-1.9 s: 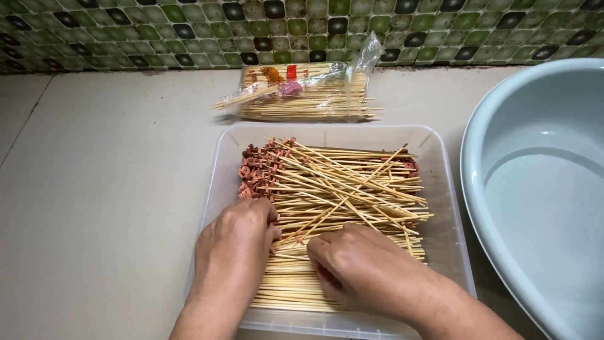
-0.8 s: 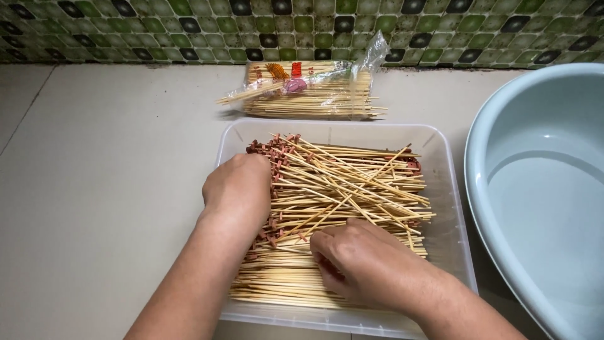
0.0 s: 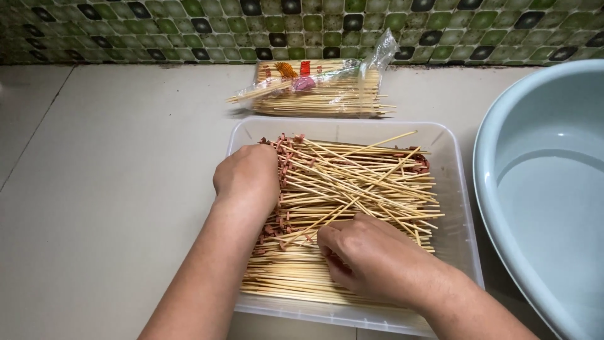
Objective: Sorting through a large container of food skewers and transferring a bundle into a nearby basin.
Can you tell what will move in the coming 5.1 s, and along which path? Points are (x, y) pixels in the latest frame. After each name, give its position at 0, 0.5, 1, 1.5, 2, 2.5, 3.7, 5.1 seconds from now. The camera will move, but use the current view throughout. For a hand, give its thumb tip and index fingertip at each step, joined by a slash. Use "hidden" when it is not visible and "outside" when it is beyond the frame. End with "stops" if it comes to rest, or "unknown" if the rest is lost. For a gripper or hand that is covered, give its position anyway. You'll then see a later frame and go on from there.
single bamboo skewer: hidden hidden (326, 196) (324, 158) (325, 162) (332, 162) (379, 181) (379, 181)
left hand: (257, 180)/(262, 180) (254, 172)/(264, 170) (272, 136)/(280, 126) (274, 138)/(279, 125) (269, 141)/(266, 125) (278, 146)/(273, 128) (251, 161)/(257, 157) (262, 160)/(263, 161)
right hand: (338, 265)/(343, 266) (336, 256)/(335, 256) (340, 207)/(324, 187) (347, 181)/(315, 153) (350, 191)/(317, 160) (355, 189)/(320, 158) (329, 244)/(319, 242) (350, 281)/(353, 279)

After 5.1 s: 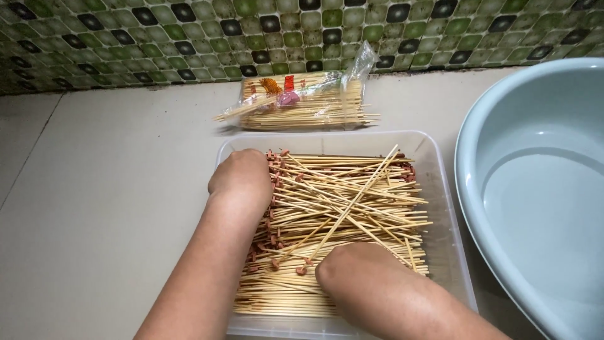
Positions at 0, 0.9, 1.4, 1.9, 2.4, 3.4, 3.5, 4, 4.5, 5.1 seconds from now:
single bamboo skewer: hidden hidden hidden hidden (323, 245) (307, 185) (307, 185) (308, 188) stops
left hand: (251, 180)/(252, 180) (255, 183)/(256, 184) (251, 182)/(254, 186) (253, 183)/(257, 185) (253, 158)/(258, 148) (255, 161)/(256, 148) (255, 160)/(256, 147) (251, 157)/(250, 146) (254, 161)/(253, 151) (253, 160)/(252, 152)
right hand: (343, 296)/(346, 294) (338, 298)/(332, 290) (327, 292)/(319, 292) (328, 292)/(306, 285) (332, 255)/(308, 249) (339, 221)/(304, 181) (341, 220)/(304, 179) (340, 221)/(307, 182) (342, 221)/(306, 185) (344, 226)/(304, 187)

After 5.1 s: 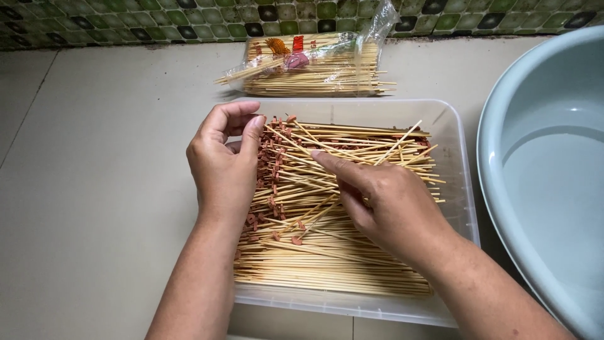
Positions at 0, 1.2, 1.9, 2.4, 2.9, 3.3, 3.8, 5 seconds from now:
bundle of bamboo skewers with sausage slices: hidden hidden hidden (348, 165) (348, 165) (338, 166) (341, 168) (329, 136)
single bamboo skewer: (318, 158) (323, 159) (323, 157) (331, 155) (331, 155) hidden hidden hidden
left hand: (259, 121)/(257, 112) (259, 129)/(263, 111) (245, 145)/(268, 117) (225, 130)/(238, 102) (268, 207)/(264, 214) (264, 189)/(262, 200) (251, 140)/(254, 142) (163, 91)/(252, 86)
right hand: (353, 196)/(313, 154) (360, 189)/(321, 153) (359, 187)/(319, 149) (373, 155)/(360, 138) (352, 267)/(352, 269) (351, 224)/(335, 141) (360, 181)/(360, 174) (338, 169)/(356, 156)

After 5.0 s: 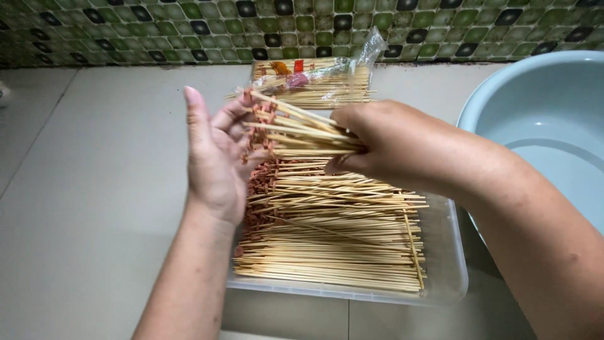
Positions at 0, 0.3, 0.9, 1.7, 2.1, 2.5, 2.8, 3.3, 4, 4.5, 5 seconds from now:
bundle of bamboo skewers with sausage slices: (326, 135) (322, 153) (393, 159) outside outside (588, 194) (582, 212) stops
bundle of bamboo skewers with sausage slices: hidden hidden hidden hidden hidden hidden hidden (356, 160) (357, 166) (345, 167) (342, 164)
left hand: (184, 97)/(258, 98) (200, 96)/(247, 80) (340, 137)/(327, 119) (588, 141)/(560, 122) (535, 182)/(534, 174) (527, 180)/(532, 164) (506, 125)/(495, 102) (348, 182)/(346, 131) (326, 173)/(331, 145) (331, 187)/(326, 148) (328, 182)/(327, 157)
right hand: (334, 172)/(350, 160) (331, 186)/(356, 171) (365, 194)/(386, 178) (585, 163)/outside outside (592, 216)/(589, 189) (555, 144)/(552, 116) (372, 182)/(373, 144) (406, 147)/(395, 144) (373, 186)/(365, 154) (365, 180)/(358, 152)

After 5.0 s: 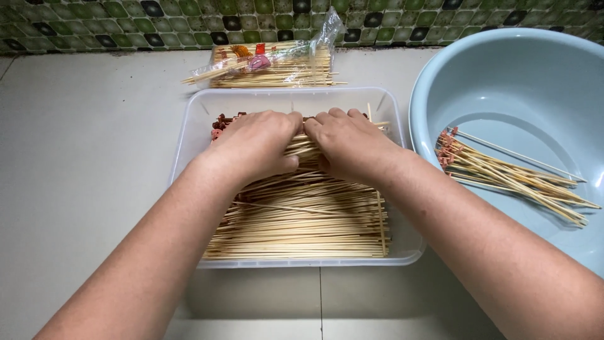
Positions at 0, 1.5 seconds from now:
bundle of bamboo skewers with sausage slices: (302, 144) (289, 99)
left hand: (287, 161)/(286, 138) (156, 12)/(224, 48)
right hand: (326, 160)/(318, 133) (289, 124)/(306, 115)

